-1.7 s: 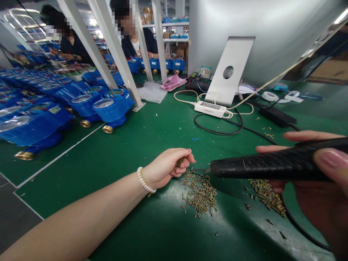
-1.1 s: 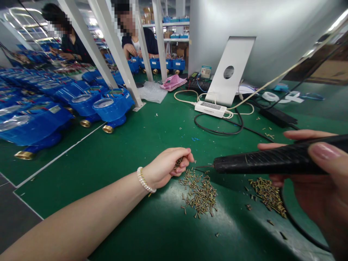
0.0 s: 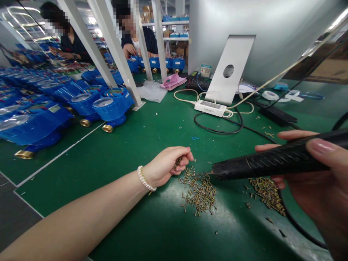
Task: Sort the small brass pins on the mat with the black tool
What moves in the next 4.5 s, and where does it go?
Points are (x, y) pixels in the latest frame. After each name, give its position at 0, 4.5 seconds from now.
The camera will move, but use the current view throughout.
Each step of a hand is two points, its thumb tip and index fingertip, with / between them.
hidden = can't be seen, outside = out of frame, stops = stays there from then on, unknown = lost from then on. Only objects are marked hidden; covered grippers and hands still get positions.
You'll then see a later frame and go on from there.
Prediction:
left hand: (191, 149)/(191, 160) (185, 147)/(185, 154)
right hand: (304, 142)/(282, 136) (310, 148)/(285, 139)

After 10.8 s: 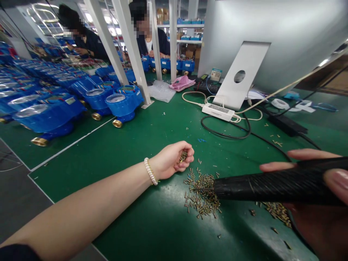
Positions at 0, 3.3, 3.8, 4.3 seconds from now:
handful of small brass pins: (183, 157) (185, 162) (191, 177) (189, 168)
left hand: (191, 147)/(188, 154) (199, 152)/(192, 161) (211, 168)/(206, 186) (202, 161)/(195, 169)
right hand: (328, 170)/(293, 154) (320, 175)/(291, 158) unknown

